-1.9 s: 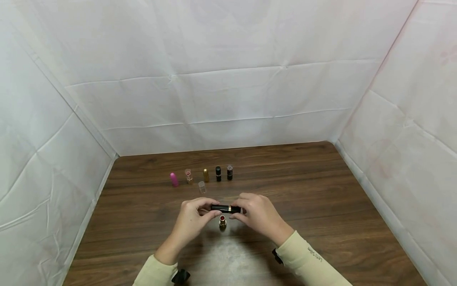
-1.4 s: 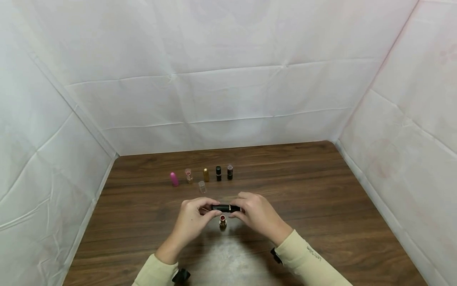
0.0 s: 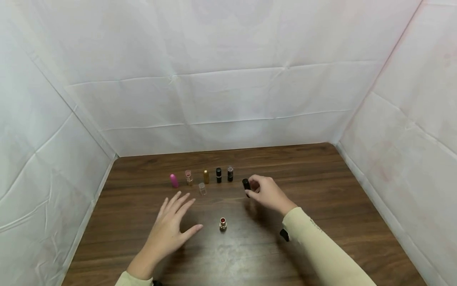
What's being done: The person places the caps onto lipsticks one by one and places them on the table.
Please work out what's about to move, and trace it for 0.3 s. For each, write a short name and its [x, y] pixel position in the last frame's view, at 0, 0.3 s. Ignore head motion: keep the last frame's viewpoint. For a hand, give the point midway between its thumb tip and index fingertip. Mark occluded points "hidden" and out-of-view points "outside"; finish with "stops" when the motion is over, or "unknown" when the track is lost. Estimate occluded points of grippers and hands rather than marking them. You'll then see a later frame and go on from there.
black lipstick with gold band: [247, 188] [250, 176]
right hand: [247, 188] [250, 177]

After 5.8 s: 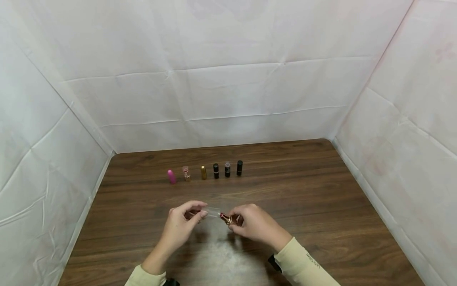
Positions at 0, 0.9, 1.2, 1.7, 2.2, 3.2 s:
clear lipstick cap: [211, 211] [215, 216] [216, 216] [215, 213] [216, 213] [219, 216]
left hand: [210, 207] [215, 212] [215, 212] [215, 210] [215, 210] [220, 215]

